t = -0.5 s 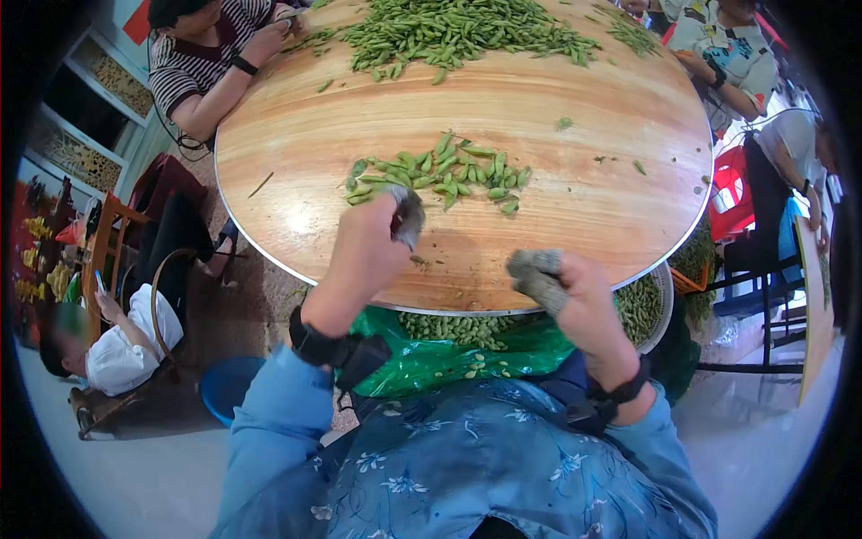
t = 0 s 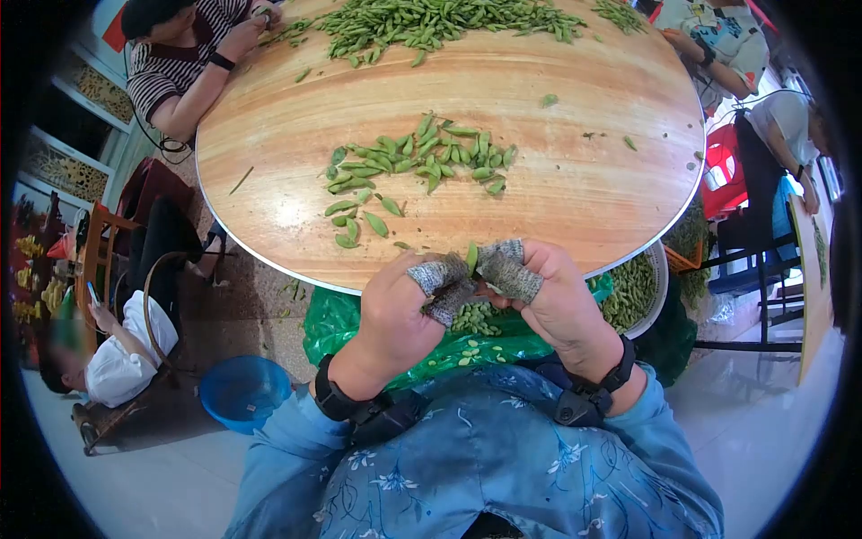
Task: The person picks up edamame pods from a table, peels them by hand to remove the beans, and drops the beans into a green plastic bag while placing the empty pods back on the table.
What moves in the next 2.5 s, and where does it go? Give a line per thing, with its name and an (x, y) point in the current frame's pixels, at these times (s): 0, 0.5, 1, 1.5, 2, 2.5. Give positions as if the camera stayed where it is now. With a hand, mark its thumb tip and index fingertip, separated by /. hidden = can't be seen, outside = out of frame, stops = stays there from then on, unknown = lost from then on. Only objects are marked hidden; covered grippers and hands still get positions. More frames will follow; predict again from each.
right hand: (491, 267)/(479, 271) (482, 272)/(480, 278) (489, 271)/(482, 277) (488, 273)/(480, 277) (483, 274)/(478, 268) (484, 286)/(482, 281)

